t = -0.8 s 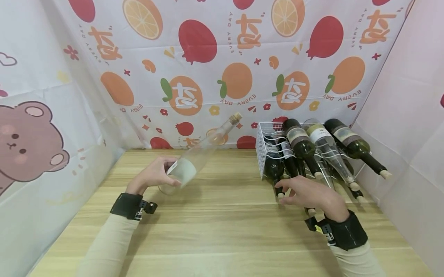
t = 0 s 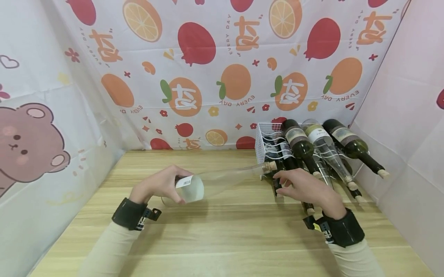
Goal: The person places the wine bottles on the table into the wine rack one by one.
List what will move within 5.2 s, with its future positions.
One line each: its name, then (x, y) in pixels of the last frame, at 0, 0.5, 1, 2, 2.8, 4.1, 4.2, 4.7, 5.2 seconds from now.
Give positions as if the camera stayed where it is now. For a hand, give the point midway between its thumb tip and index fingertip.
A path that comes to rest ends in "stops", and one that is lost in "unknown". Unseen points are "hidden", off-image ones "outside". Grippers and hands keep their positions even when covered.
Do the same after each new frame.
clear glass wine bottle with white label: (210, 184) (217, 194) (219, 201) (222, 203) (218, 201) (229, 176) (230, 174) (238, 162) (247, 152)
left hand: (178, 195) (180, 204) (183, 209) (186, 212) (184, 209) (175, 194) stops
right hand: (264, 187) (258, 183) (249, 196) (243, 204) (239, 206) (252, 191) (253, 191) (258, 178) (260, 169)

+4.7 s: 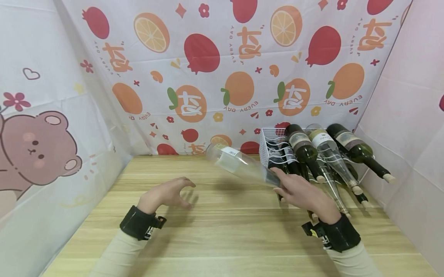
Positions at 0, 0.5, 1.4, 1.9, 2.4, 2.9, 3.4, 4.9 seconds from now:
clear glass wine bottle with white label: (241, 165) (250, 155) (268, 143) (278, 140) (282, 144) (282, 145) (282, 147) (279, 150)
right hand: (261, 181) (263, 172) (276, 163) (282, 160) (284, 161) (284, 162) (284, 163) (277, 169)

